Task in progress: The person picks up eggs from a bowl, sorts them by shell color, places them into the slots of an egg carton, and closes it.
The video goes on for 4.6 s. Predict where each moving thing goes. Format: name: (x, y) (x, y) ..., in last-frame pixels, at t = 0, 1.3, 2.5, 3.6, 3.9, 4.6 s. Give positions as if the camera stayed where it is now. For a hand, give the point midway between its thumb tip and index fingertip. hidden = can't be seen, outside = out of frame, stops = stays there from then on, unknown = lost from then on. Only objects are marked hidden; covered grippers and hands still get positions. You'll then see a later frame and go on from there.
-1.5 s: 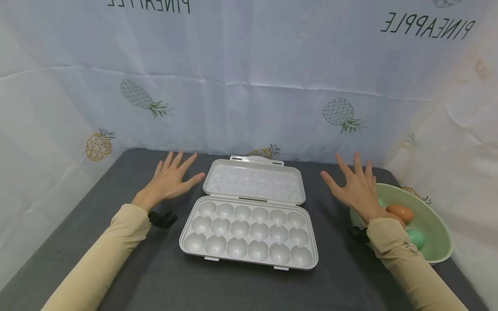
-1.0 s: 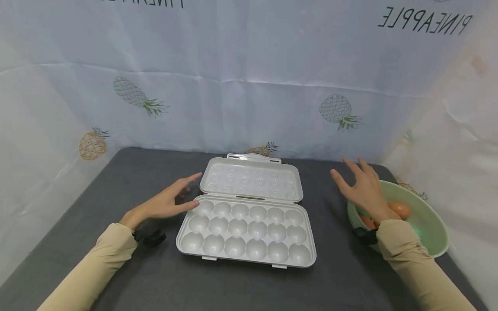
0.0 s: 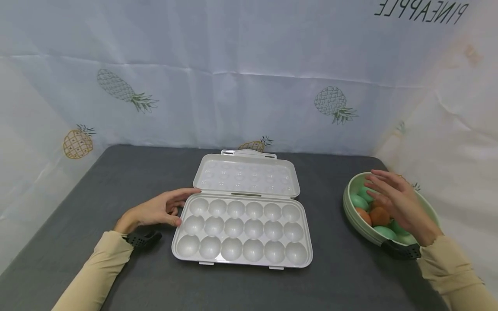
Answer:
green egg: (360, 202) (356, 202) (358, 191) (309, 173) (279, 173) (238, 173)
right hand: (375, 178) (355, 201) (359, 192) (309, 171) (277, 171) (232, 172)

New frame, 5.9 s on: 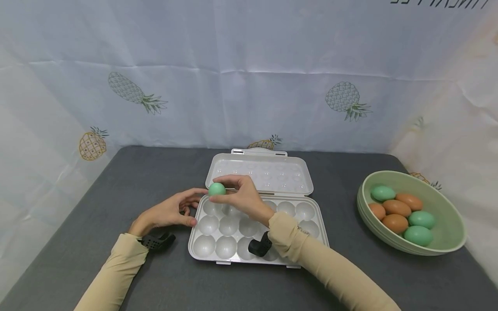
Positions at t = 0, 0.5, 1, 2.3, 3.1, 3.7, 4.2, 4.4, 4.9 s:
green egg: (217, 192) (213, 203) stops
right hand: (210, 192) (205, 203) (205, 207) (206, 207) (231, 192) (260, 184) (282, 181) (290, 180) (317, 175)

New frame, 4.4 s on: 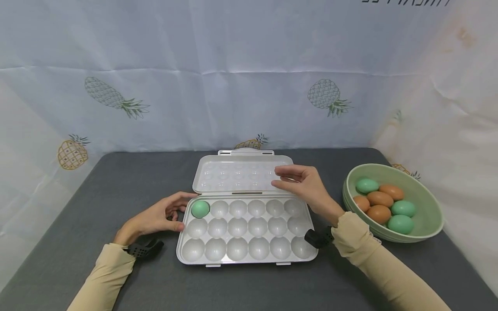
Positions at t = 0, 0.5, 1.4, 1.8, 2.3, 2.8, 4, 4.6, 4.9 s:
green egg: (367, 186) (367, 186) (367, 186) (367, 186) (367, 186) (367, 186) (358, 190) (359, 183) (360, 173)
right hand: (276, 178) (302, 172) (364, 169) (379, 166) (378, 174) (376, 178) (356, 191) (361, 180) (363, 170)

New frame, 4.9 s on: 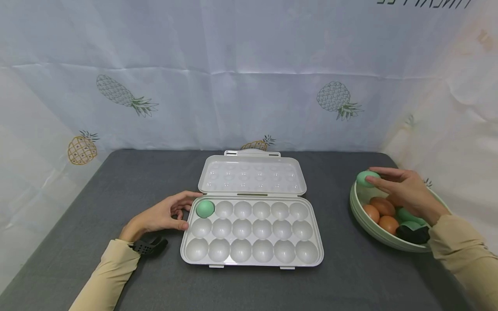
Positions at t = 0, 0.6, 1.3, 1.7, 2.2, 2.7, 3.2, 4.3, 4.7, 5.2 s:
green egg: (368, 179) (357, 169) (317, 166) (295, 166) (278, 163) (264, 165) (244, 176) (224, 205) stops
right hand: (372, 176) (363, 166) (320, 162) (296, 162) (277, 155) (262, 161) (240, 173) (217, 206) (217, 210) (217, 211)

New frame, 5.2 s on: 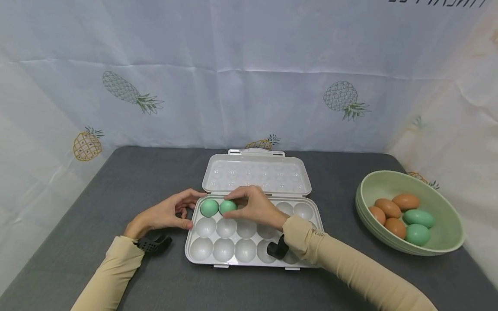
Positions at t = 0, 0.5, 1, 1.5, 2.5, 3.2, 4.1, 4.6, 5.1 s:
green egg: (419, 218) (419, 218) (419, 218) (419, 218) (419, 218) (419, 218) (419, 218) (416, 220) (404, 219)
right hand: (221, 210) (221, 210) (235, 193) (264, 187) (317, 175) (380, 183) (416, 200) (408, 209) (397, 215)

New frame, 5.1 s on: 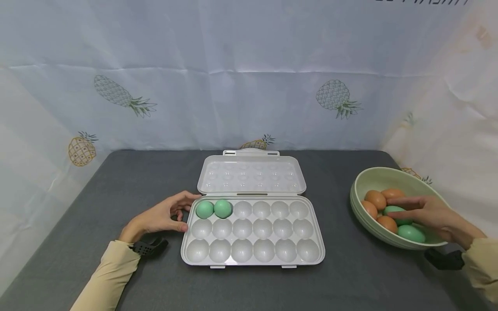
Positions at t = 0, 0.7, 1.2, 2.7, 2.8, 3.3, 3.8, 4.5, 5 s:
green egg: (397, 214) (384, 211) (386, 206) (354, 181) (350, 181) (328, 178) (308, 181) (275, 182) (258, 185)
right hand: (391, 211) (382, 208) (385, 201) (356, 178) (352, 178) (328, 176) (306, 176) (273, 178) (256, 183)

